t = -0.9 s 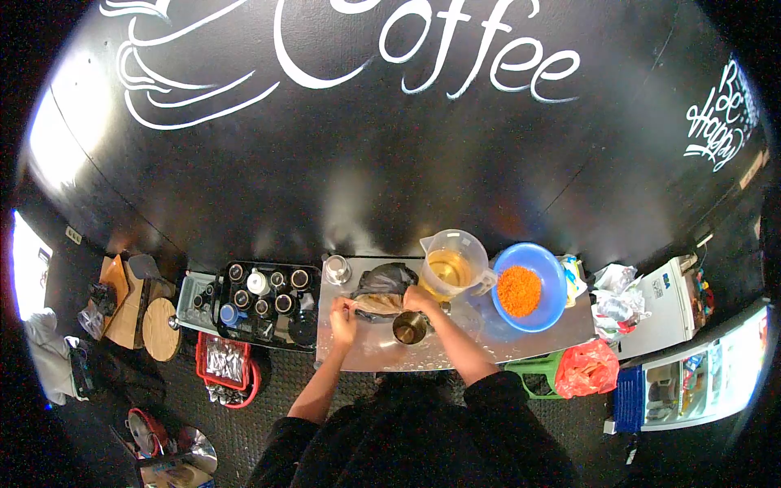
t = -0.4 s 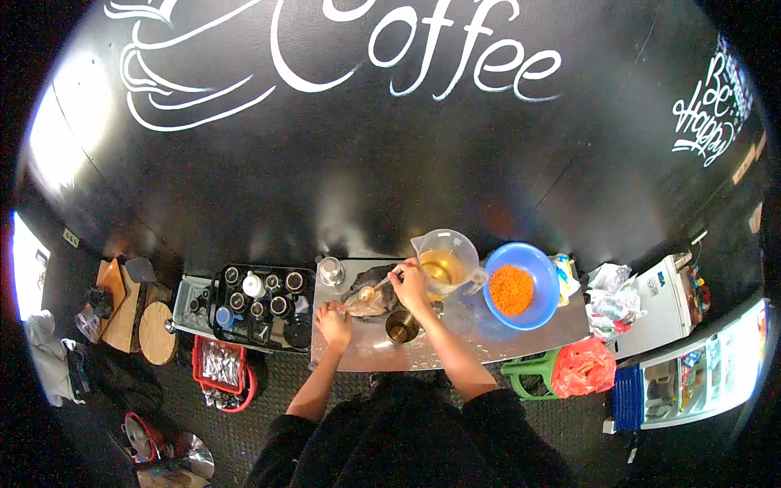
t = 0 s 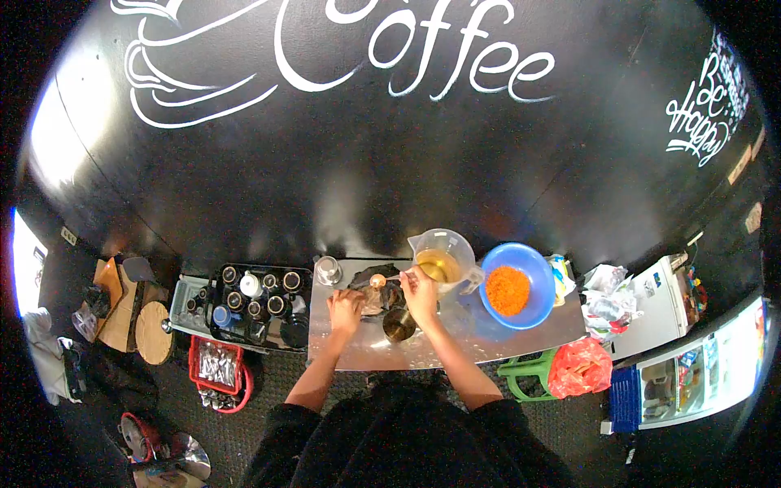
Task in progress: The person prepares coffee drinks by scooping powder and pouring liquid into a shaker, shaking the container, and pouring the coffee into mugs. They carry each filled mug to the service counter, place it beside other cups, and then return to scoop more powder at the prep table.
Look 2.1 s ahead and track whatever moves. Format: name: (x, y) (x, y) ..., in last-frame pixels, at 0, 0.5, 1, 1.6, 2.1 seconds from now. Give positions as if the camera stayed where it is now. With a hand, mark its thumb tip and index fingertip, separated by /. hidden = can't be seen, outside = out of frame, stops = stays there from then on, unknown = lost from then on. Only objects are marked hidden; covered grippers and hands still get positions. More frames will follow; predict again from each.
right hand: (401, 273)/(406, 277) (402, 289)/(407, 291) (406, 287)/(411, 291) (401, 281)/(405, 285) (396, 281)/(400, 283)

